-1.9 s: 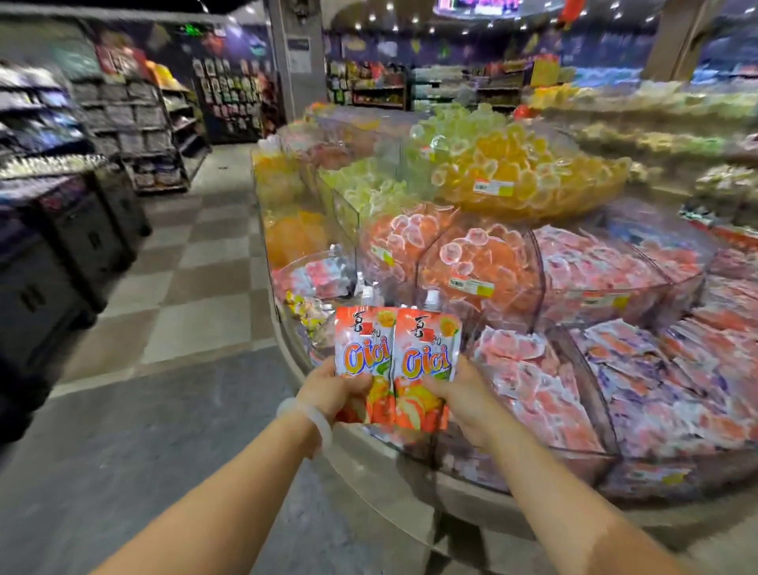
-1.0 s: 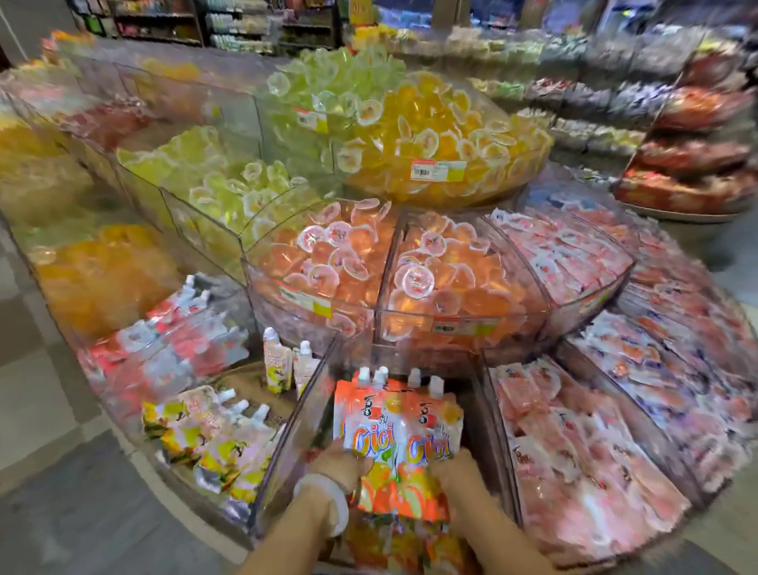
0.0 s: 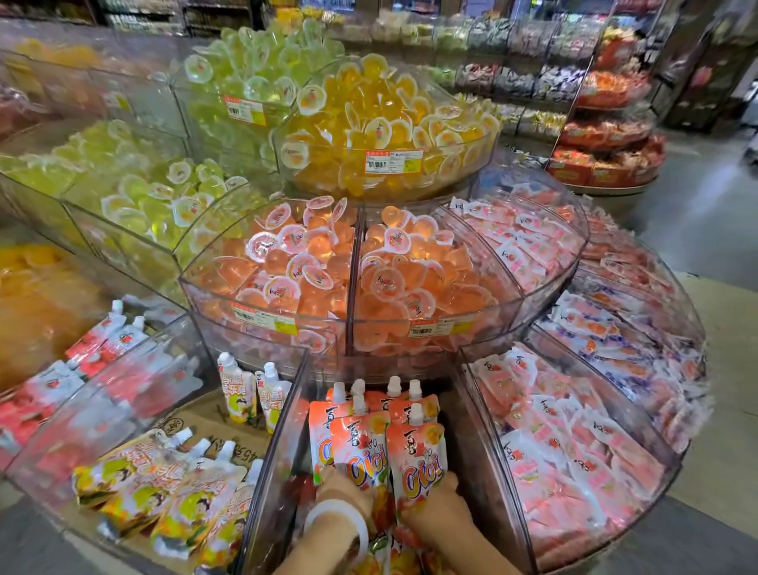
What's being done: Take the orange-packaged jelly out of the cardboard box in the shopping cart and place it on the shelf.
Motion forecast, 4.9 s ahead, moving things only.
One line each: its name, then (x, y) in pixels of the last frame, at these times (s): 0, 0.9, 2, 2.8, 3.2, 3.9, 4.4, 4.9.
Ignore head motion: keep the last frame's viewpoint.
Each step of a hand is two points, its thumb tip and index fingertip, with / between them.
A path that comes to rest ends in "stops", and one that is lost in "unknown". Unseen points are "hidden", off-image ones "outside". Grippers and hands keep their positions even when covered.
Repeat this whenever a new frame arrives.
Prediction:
orange Cici jelly pouch: (360, 462) (344, 434) stops
left hand: (375, 489)/(338, 476) (586, 419)/(572, 365) outside unknown
right hand: (401, 495)/(444, 480) (609, 404)/(601, 375) unknown

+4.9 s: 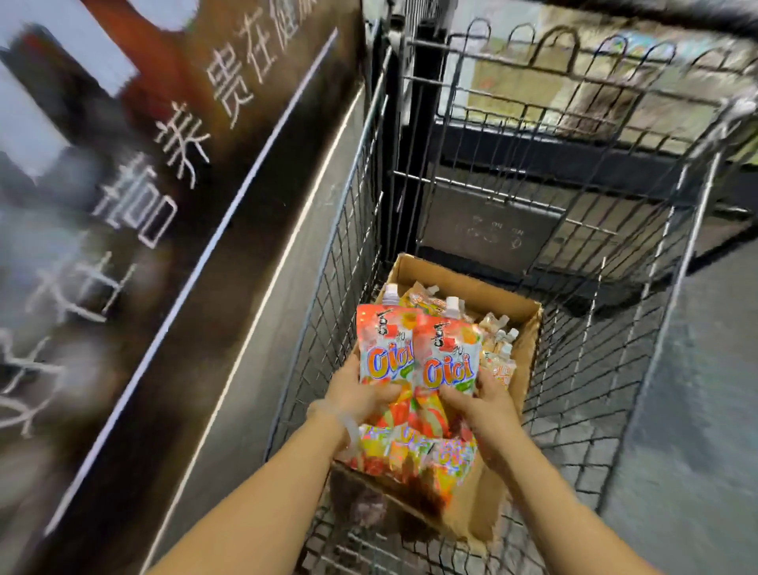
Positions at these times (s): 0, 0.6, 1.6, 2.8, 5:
orange Cici jelly pouch: (387, 359) outside hidden hidden hidden
orange Cici jelly pouch: (448, 371) (398, 556) hidden hidden hidden
left hand: (398, 397)/(391, 368) outside unknown
right hand: (436, 394)/(441, 370) outside unknown

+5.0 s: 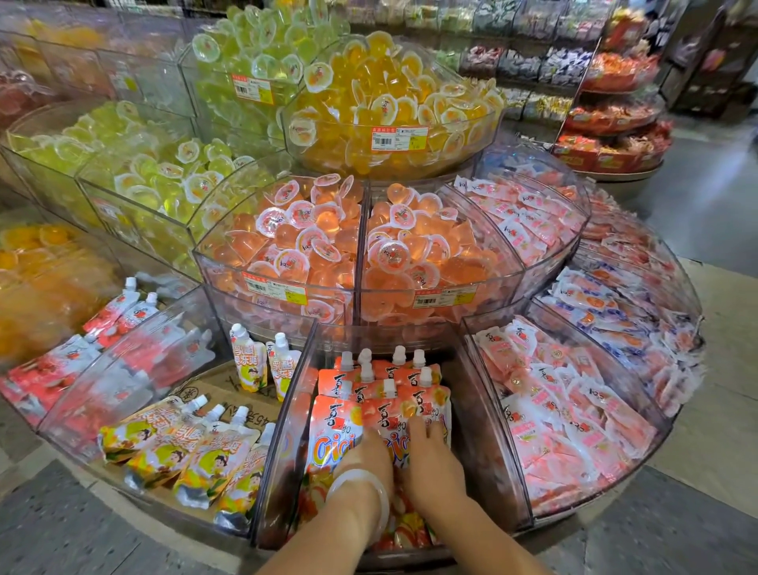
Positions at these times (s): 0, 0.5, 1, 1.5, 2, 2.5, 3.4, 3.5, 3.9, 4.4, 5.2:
right hand: (403, 458)/(407, 415) (429, 460)/(421, 420) outside outside unknown

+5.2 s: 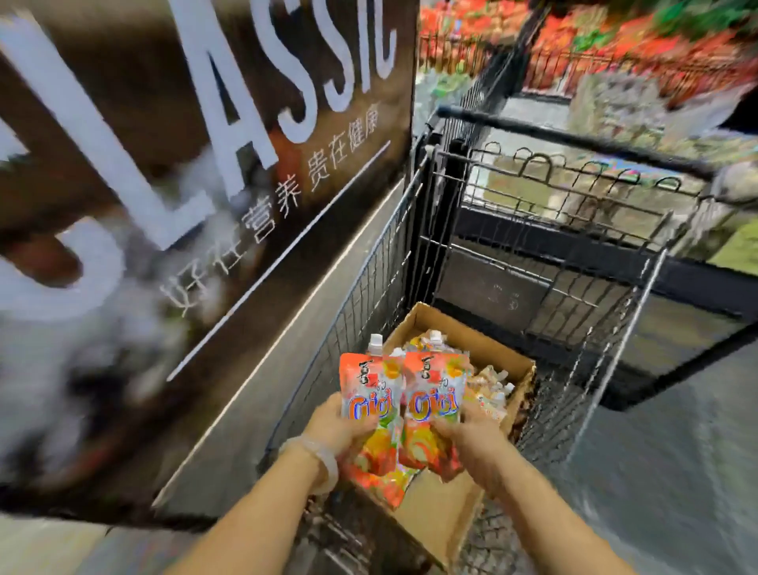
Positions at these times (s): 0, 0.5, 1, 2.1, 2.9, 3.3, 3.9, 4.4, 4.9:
orange Cici jelly pouch: (371, 409) outside hidden hidden hidden hidden hidden hidden hidden
orange Cici jelly pouch: (434, 409) outside hidden hidden hidden hidden hidden hidden hidden
left hand: (377, 423)/(370, 408) outside unknown
right hand: (429, 425)/(424, 410) outside unknown

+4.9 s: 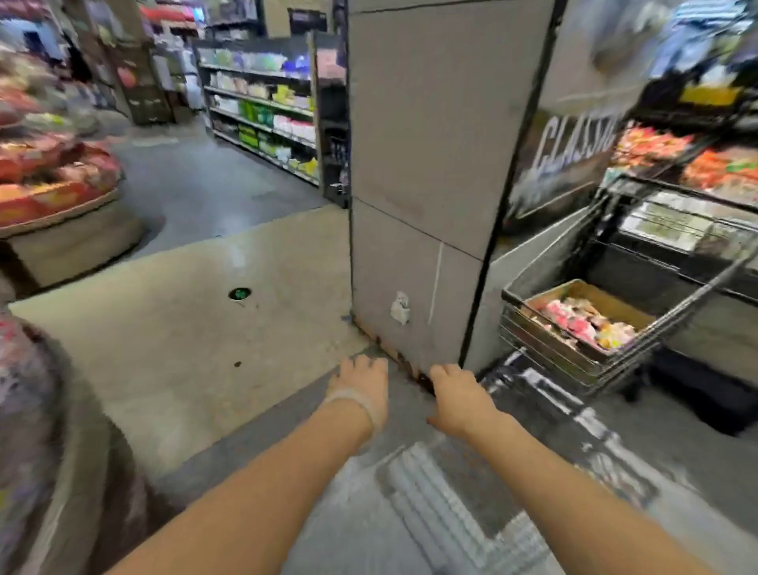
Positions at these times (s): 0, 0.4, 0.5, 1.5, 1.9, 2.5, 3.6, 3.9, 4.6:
orange Cici jelly pouch: hidden hidden hidden (568, 287) (554, 308) (536, 334) (586, 261) (558, 260) (364, 486)
orange Cici jelly pouch: hidden hidden hidden (579, 301) (562, 337) (552, 350) (615, 267) (583, 262) (384, 419)
left hand: (386, 400)/(376, 371) (505, 332)/(503, 305) (513, 306)/(513, 283) (560, 281)/(559, 276) unknown
right hand: (430, 410)/(435, 379) (538, 341)/(548, 324) (546, 317)/(555, 302) (594, 303)/(596, 297) (560, 335)/(568, 341) (546, 345)/(548, 347) (613, 270)/(611, 264) (581, 268)/(576, 257) (385, 437)/(361, 415)

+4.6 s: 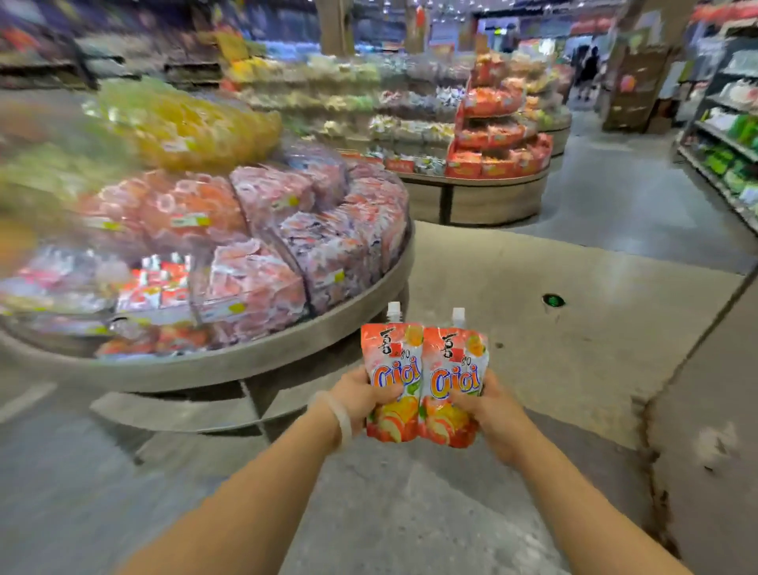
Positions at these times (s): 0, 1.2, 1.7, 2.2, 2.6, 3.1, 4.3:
orange Cici jelly pouch: (392, 381) (70, 247) (113, 301) (112, 300) (109, 288) hidden hidden
orange Cici jelly pouch: (454, 385) (129, 246) (150, 304) (139, 301) (138, 308) hidden hidden
left hand: (404, 392)/(401, 376) (87, 256)/(79, 253) (121, 303)/(121, 304) (131, 311)/(131, 297) (157, 284)/(167, 266) (291, 292)/(305, 273) outside
right hand: (445, 396)/(447, 369) (122, 249)/(146, 241) (150, 305)/(168, 300) (141, 319)/(161, 288) (161, 274)/(176, 266) (303, 298)/(327, 283) outside

